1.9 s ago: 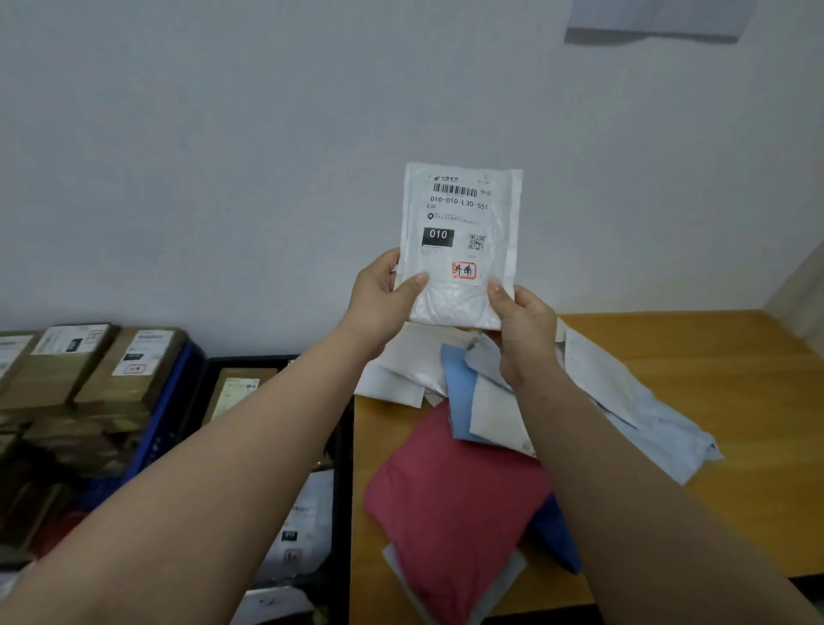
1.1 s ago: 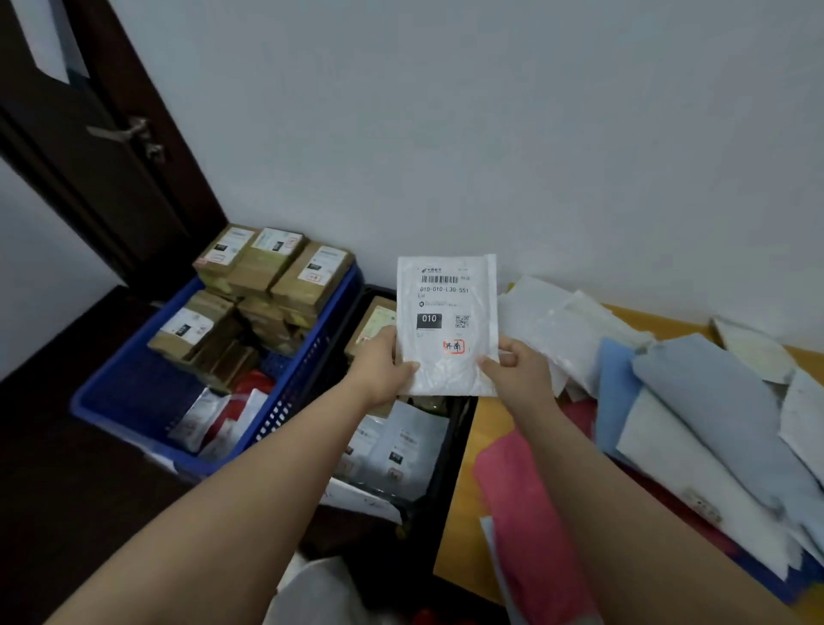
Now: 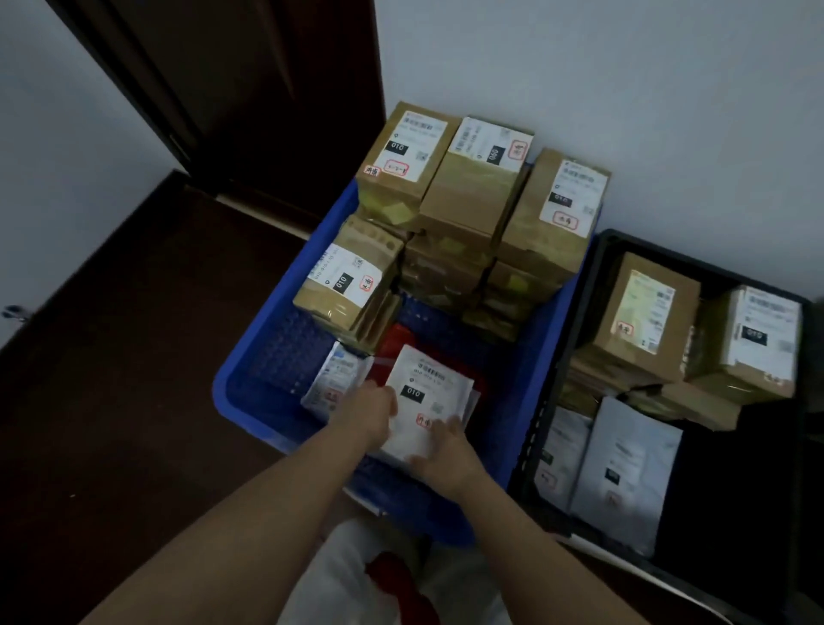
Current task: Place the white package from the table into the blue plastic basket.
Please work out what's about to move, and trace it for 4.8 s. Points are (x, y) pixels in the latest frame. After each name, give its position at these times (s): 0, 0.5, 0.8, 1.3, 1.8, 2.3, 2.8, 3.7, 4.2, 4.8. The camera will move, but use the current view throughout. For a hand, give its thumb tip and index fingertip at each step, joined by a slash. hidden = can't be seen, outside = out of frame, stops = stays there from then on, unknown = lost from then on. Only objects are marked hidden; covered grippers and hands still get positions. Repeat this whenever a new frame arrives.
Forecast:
left hand: (383, 419)/(391, 403) (395, 441)/(397, 416) (440, 406)/(443, 377) outside outside outside outside outside outside outside
right hand: (407, 455)/(425, 421) (415, 457)/(421, 439) (460, 411)/(471, 404) outside outside outside outside outside outside unknown

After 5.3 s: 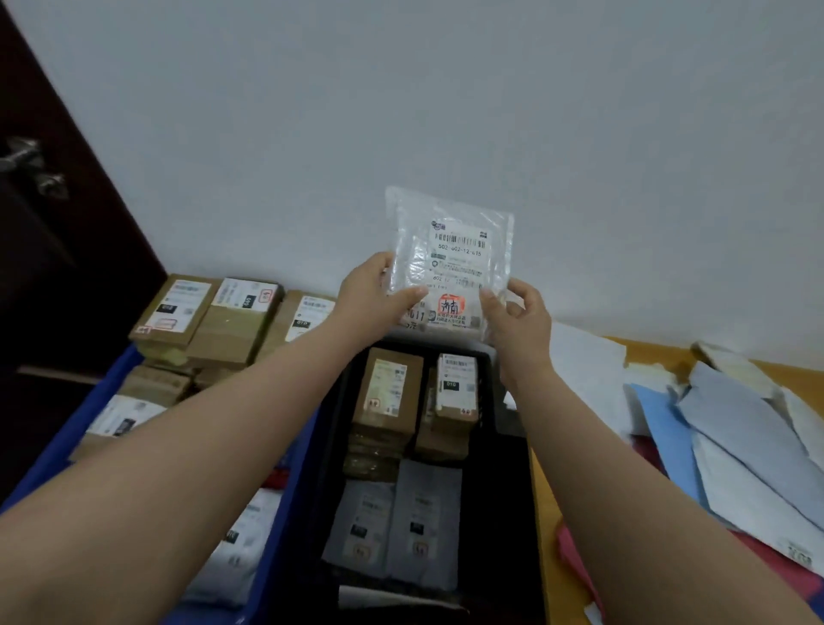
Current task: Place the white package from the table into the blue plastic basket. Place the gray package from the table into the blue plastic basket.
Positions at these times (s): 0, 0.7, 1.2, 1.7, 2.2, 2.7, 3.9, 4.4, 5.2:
glossy white plastic package: (449, 264) (152, 415) (146, 532) (161, 532) (189, 535) stops
gray plastic mailer bag: (756, 442) (756, 442) (756, 442) (756, 442) (756, 442) (756, 442) (756, 442) (760, 423) (775, 346)
left hand: (425, 288)/(411, 267) (80, 446)/(98, 408) (79, 550)/(96, 537) (114, 540)/(116, 544) (136, 504)/(142, 502) (285, 391)/(296, 376) (728, 430)/(744, 404) (702, 406)/(716, 380) (797, 284)/outside
right hand: (482, 291)/(494, 284) (154, 456)/(159, 419) (144, 563)/(158, 537) (154, 573)/(173, 547) (177, 499)/(191, 482) (302, 384)/(319, 369) (739, 440)/(760, 420) (769, 439)/(767, 413) outside

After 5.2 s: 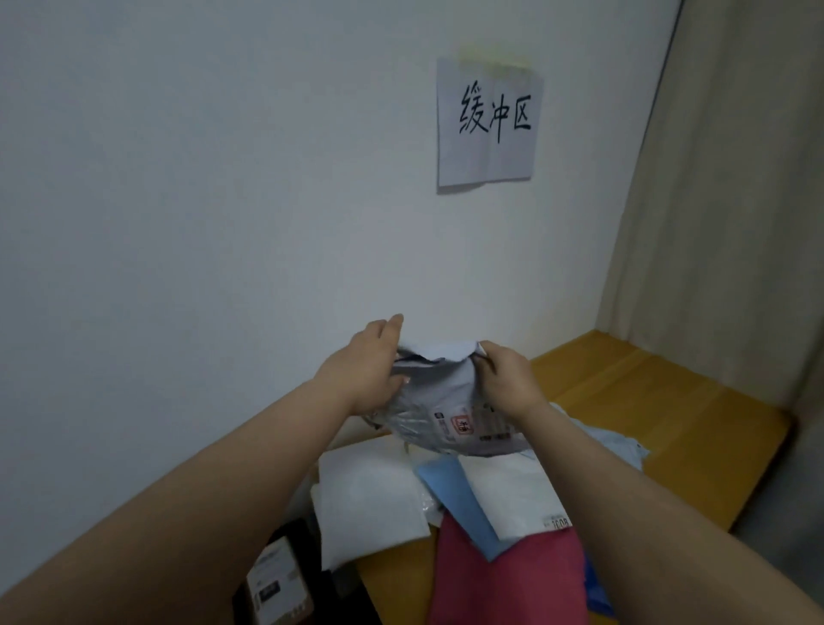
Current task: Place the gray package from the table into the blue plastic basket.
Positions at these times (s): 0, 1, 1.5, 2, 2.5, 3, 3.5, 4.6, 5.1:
gray plastic mailer bag: (444, 402) (269, 533) (358, 424) (436, 387) (413, 458) (403, 594) outside outside outside
left hand: (409, 374)/(399, 308) (223, 417)/(213, 437) (289, 404)/(202, 365) (393, 410)/(350, 369) (391, 454)/(296, 377) (406, 513)/(389, 506) (257, 562)/(237, 581) outside outside
right hand: (477, 354)/(468, 364) (344, 436)/(365, 422) (427, 417)/(419, 403) (500, 406)/(487, 398) (453, 464)/(457, 441) (434, 453)/(437, 424) (337, 544)/(370, 452) outside outside

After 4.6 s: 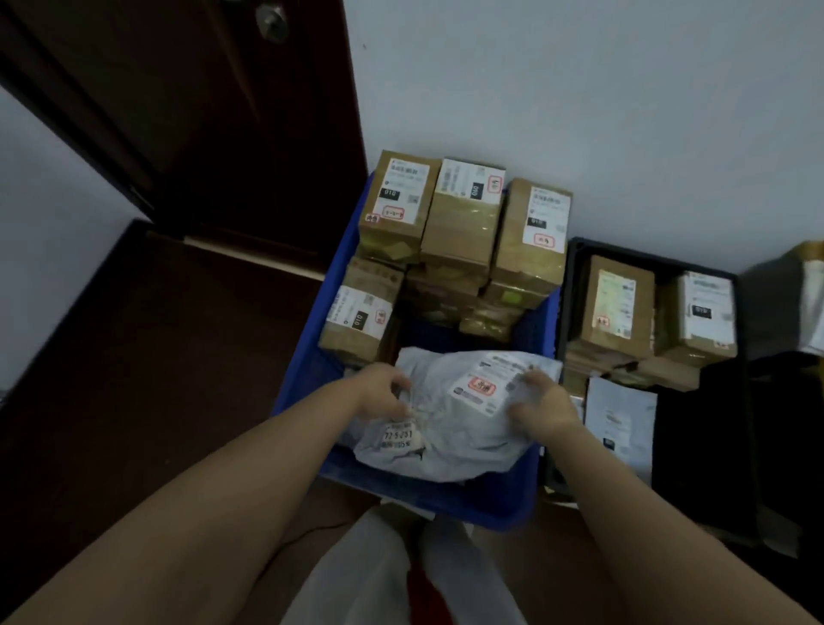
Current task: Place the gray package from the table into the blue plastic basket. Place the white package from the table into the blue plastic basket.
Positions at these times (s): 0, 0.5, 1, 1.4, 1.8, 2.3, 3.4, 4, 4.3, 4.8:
gray plastic mailer bag: (451, 412) (432, 408) (434, 411) (451, 406) (501, 456) stops
left hand: (414, 411)/(412, 384) (405, 437)/(404, 406) (412, 447)/(407, 409) (457, 405)/(450, 373) (587, 389)/(581, 340) (793, 418)/(782, 359) outside outside outside outside
right hand: (514, 401)/(521, 373) (455, 426)/(457, 408) (445, 433)/(455, 416) (485, 411)/(494, 395) (594, 395)/(609, 376) (794, 427)/(823, 409) outside outside outside outside

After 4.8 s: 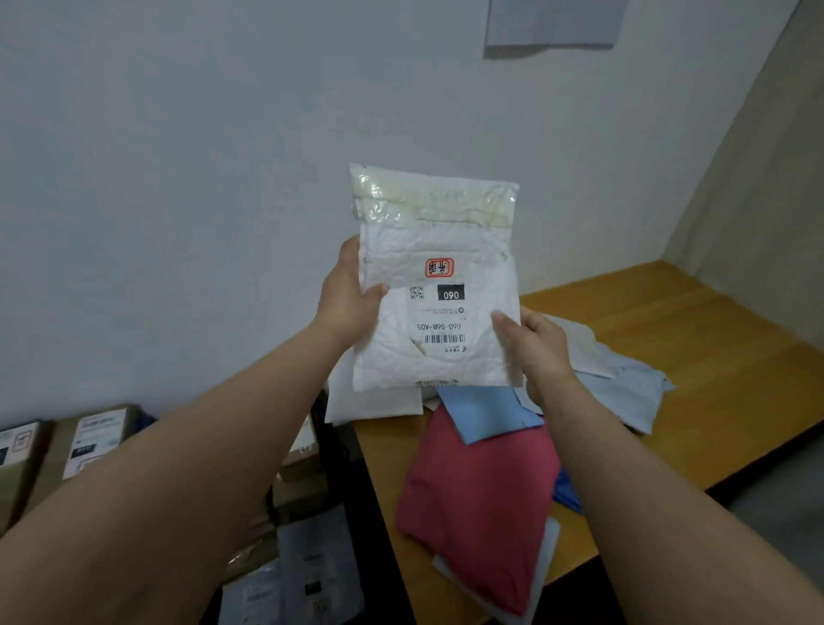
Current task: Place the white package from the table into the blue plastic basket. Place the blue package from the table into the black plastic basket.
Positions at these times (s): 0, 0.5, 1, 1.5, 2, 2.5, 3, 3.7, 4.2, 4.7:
large white padded mailer labeled 060: (435, 280) (422, 314) (381, 354) (261, 333) (11, 527) outside outside outside stops
left hand: (382, 282)/(365, 237) (376, 311)/(321, 260) (336, 317)/(334, 317) (179, 356)/(174, 360) outside outside outside outside (227, 579)/(251, 528) (439, 488)/(439, 450)
right hand: (493, 314)/(495, 312) (478, 335)/(482, 326) (431, 310)/(455, 264) (289, 389)/(318, 323) (47, 585)/(44, 511) outside outside outside (267, 577)/(290, 520) (465, 473)/(472, 439)

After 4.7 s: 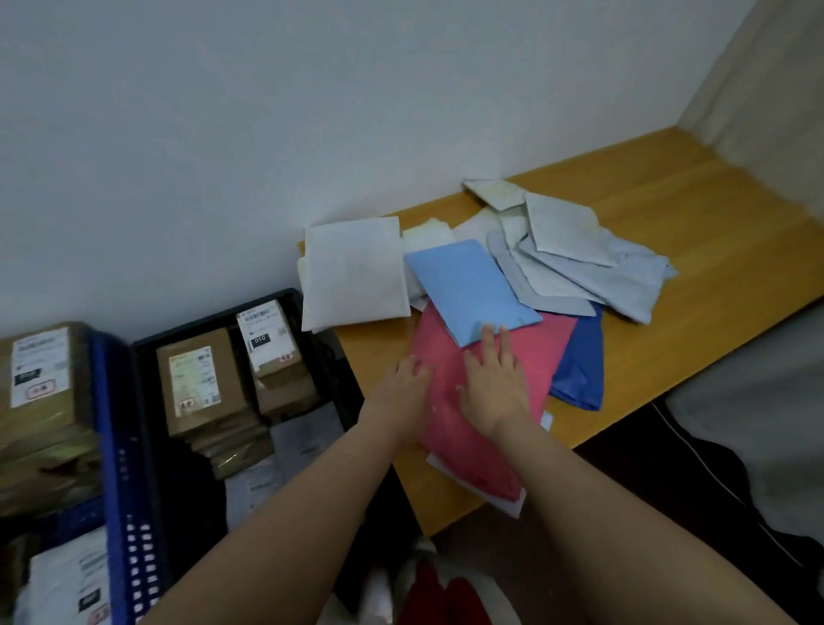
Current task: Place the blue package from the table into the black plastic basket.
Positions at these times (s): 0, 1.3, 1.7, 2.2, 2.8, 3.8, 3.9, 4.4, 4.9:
light blue padded mailer: (470, 291) (449, 275) (441, 281) (389, 326) (446, 222) (135, 401) (124, 437) (229, 497) (245, 506)
left hand: (433, 395)/(431, 356) (427, 284)/(406, 276) (391, 272)/(393, 246) (417, 279)/(444, 264) (426, 266)/(391, 250) (69, 472)/(57, 434) (56, 509)/(36, 458) (185, 549)/(192, 515) (223, 534)/(227, 527)
right hand: (460, 378)/(467, 342) (520, 304)/(543, 283) (492, 290)/(496, 285) (457, 314)/(456, 311) (489, 279)/(492, 273) (193, 442)/(186, 422) (181, 466)/(179, 443) (259, 508)/(272, 501) (254, 539)/(278, 512)

